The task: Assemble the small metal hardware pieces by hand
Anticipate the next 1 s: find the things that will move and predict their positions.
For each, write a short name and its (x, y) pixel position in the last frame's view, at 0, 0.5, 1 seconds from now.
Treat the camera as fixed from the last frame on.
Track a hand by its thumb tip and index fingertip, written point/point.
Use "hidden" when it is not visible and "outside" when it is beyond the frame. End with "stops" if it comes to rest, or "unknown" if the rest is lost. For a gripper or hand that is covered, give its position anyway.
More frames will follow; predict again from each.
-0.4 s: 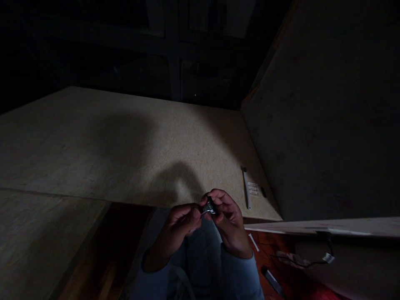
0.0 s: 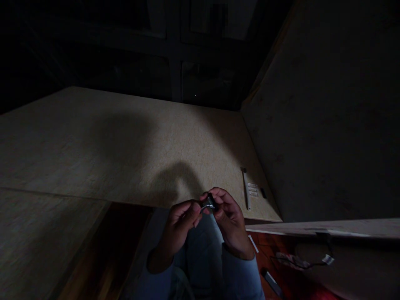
metal razor with dark head: (208, 205) (209, 201) (209, 196)
left hand: (199, 204)/(202, 220) (200, 200)/(199, 218) (206, 201)/(205, 198)
right hand: (217, 211)/(209, 193) (217, 206)/(212, 191) (218, 199)/(216, 187)

